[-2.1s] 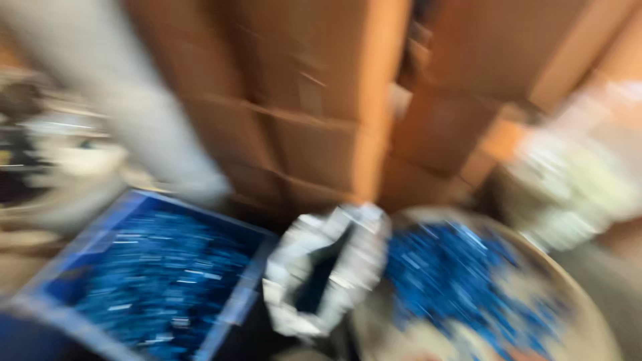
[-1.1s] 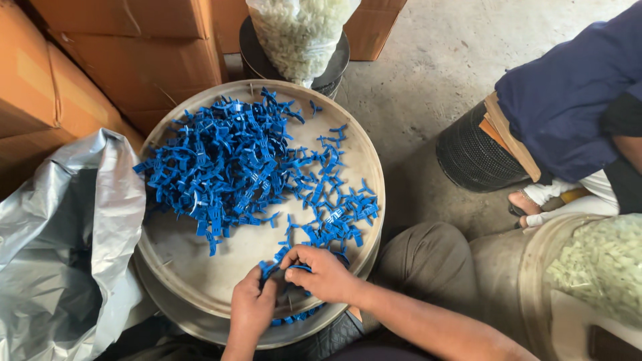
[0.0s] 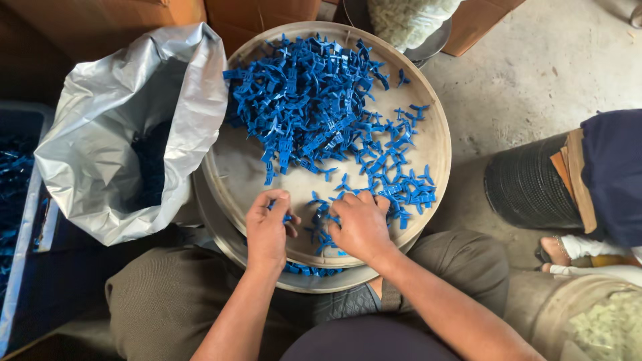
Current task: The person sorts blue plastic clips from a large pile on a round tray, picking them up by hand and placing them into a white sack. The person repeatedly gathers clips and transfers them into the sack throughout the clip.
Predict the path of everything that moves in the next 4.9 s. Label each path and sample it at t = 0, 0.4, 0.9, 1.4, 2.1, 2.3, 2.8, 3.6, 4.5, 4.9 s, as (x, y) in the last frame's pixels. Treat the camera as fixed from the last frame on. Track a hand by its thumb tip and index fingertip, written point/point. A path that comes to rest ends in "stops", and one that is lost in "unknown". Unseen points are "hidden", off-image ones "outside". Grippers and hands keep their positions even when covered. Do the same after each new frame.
handful of blue plastic clips: (282, 214) (305, 226) (316, 232) (286, 215) (285, 223) (285, 223) (283, 223) (310, 232) (305, 223) (303, 219)
left hand: (285, 196)/(287, 197) (302, 201)/(316, 207) (322, 216)/(325, 223) (283, 195)/(285, 192) (284, 195)/(292, 194) (273, 192)/(294, 199) (281, 212)/(284, 199) (322, 238)/(319, 240) (314, 211)/(312, 220) (310, 210)/(307, 210)
right hand: (333, 226)/(335, 219) (328, 229)/(333, 218) (336, 214)/(343, 183) (356, 210)/(358, 196) (329, 225)/(335, 218) (316, 226)/(316, 208) (393, 140)/(405, 144) (331, 232)/(337, 219) (334, 235)/(344, 225) (372, 149)/(374, 136)

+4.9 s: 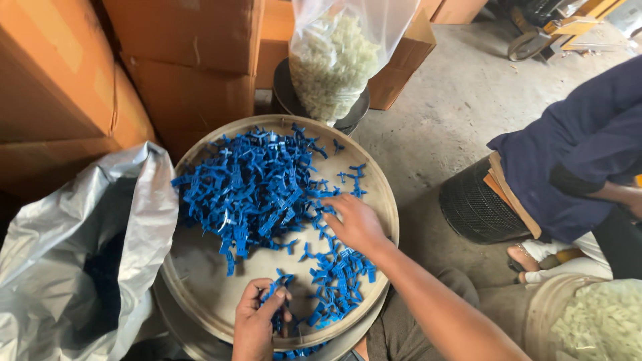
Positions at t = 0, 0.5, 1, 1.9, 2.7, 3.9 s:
handful of blue plastic clips: (275, 304) (282, 317) (278, 313) (279, 315) (247, 315) (297, 297)
blue plastic clip: hidden (330, 243) (306, 286) hidden hidden hidden
left hand: (281, 292)/(278, 292) (289, 295)/(289, 295) (292, 302)/(291, 305) (278, 295)/(281, 295) (226, 288)/(229, 294) (309, 295)/(304, 282)
right hand: (325, 219)/(324, 207) (339, 241)/(338, 239) (309, 287)/(310, 283) (350, 205)/(356, 202) (368, 208)/(377, 196) (327, 293)/(323, 263)

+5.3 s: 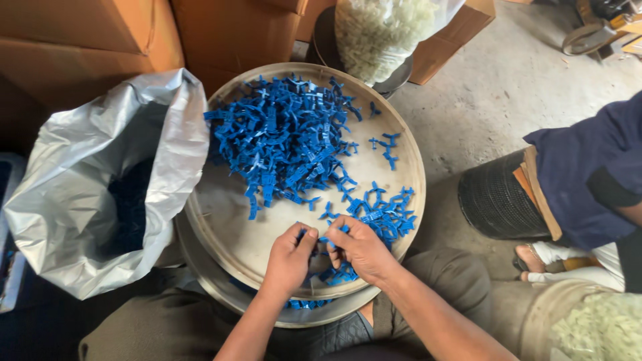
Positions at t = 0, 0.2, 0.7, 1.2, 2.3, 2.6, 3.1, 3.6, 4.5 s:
handful of blue plastic clips: (306, 241) (310, 246) (301, 246) (300, 254) (310, 244) (303, 236) (287, 246) (293, 250) (299, 246)
blue plastic clip: (330, 237) (333, 241) (331, 248) (327, 259) hidden hidden hidden hidden hidden
left hand: (315, 231)/(316, 239) (314, 228)/(317, 239) (294, 218)/(299, 221) (302, 221)/(304, 224) (321, 240)/(321, 244) (305, 227)/(308, 225) (289, 232)/(294, 232) (304, 232)/(304, 226) (297, 231)/(304, 228)
right hand: (330, 230)/(331, 235) (344, 228)/(338, 237) (318, 251)/(316, 246) (312, 269)/(313, 261) (334, 247)/(339, 243) (340, 239)/(343, 240) (384, 178)/(385, 165) (384, 169)/(387, 164) (381, 168)/(384, 162)

